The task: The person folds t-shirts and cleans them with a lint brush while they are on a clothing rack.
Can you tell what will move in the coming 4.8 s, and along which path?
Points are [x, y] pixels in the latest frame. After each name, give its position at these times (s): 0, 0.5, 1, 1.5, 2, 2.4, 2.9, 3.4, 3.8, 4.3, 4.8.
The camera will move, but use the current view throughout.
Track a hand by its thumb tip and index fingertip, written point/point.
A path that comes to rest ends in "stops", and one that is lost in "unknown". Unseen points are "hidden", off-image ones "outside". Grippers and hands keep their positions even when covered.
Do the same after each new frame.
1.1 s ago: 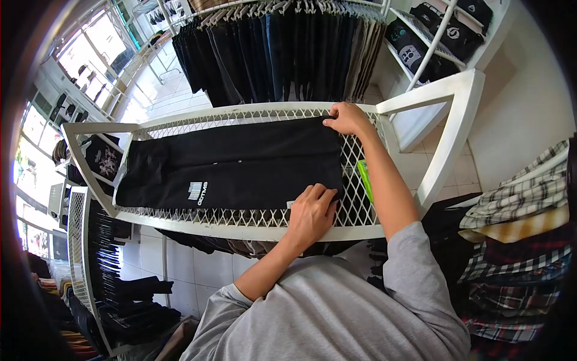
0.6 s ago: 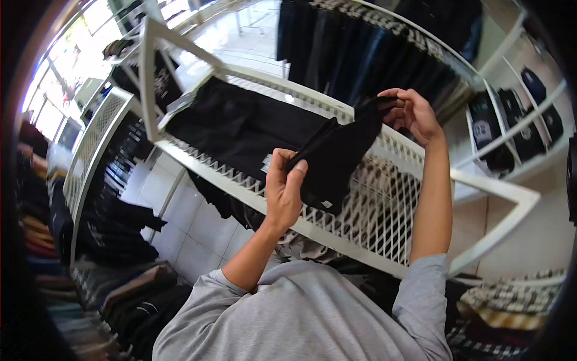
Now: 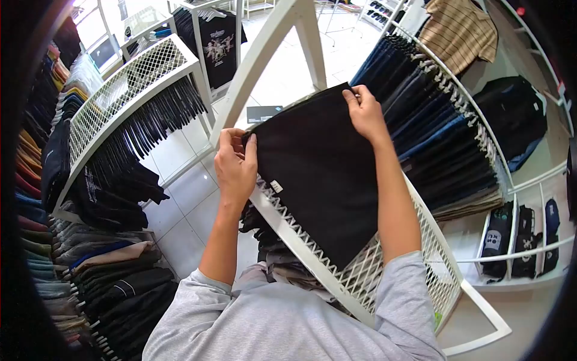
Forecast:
black t-shirt with white logo: [317, 171] [306, 165] [307, 168] [399, 112] [351, 203] [327, 210] [330, 226] [323, 251] [315, 248] stops
left hand: [254, 137]/[245, 135] [252, 141]/[248, 128] [254, 142]/[250, 123] [345, 37]/outside [311, 262]/[322, 251] [258, 230]/[253, 219] [302, 274]/[296, 265] [293, 269]/[287, 249] [250, 241]/[252, 226] [265, 245]/[257, 231] [265, 246]/[261, 237]
right hand: [345, 90]/[350, 93] [318, 110]/[327, 109] [324, 110]/[329, 107] [471, 80]/[479, 62] [394, 235]/[390, 229] [340, 310]/[333, 295] [394, 207]/[403, 198] [367, 234]/[376, 224] [359, 232]/[367, 224] [359, 232]/[368, 222] [360, 227]/[368, 218]

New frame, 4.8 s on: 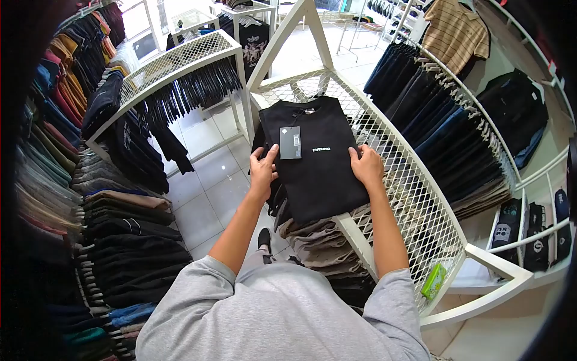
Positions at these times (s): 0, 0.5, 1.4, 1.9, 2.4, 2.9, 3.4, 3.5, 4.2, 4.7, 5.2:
black t-shirt with white logo: [314, 161] [309, 168] [112, 157] [93, 131] [91, 97] [93, 102] [88, 99] [88, 99] [103, 107] [102, 103] [96, 95]
left hand: [273, 146]/[271, 150] [279, 152]/[281, 147] [97, 165]/[101, 151] [79, 137]/[81, 131] [79, 94]/[83, 93] [83, 111]/[80, 112] [81, 104]/[78, 103] [85, 94]/[83, 91] [101, 90]/[100, 88] [101, 90]/[99, 87] [102, 116]/[99, 110]
right hand: [352, 151]/[360, 149] [340, 150]/[335, 149] [129, 141]/[136, 125] [106, 114]/[110, 104] [102, 77]/[103, 81] [103, 94]/[111, 86] [98, 88]/[101, 79] [90, 86]/[92, 79] [105, 86]/[112, 79] [104, 86]/[111, 78] [108, 117]/[107, 104]

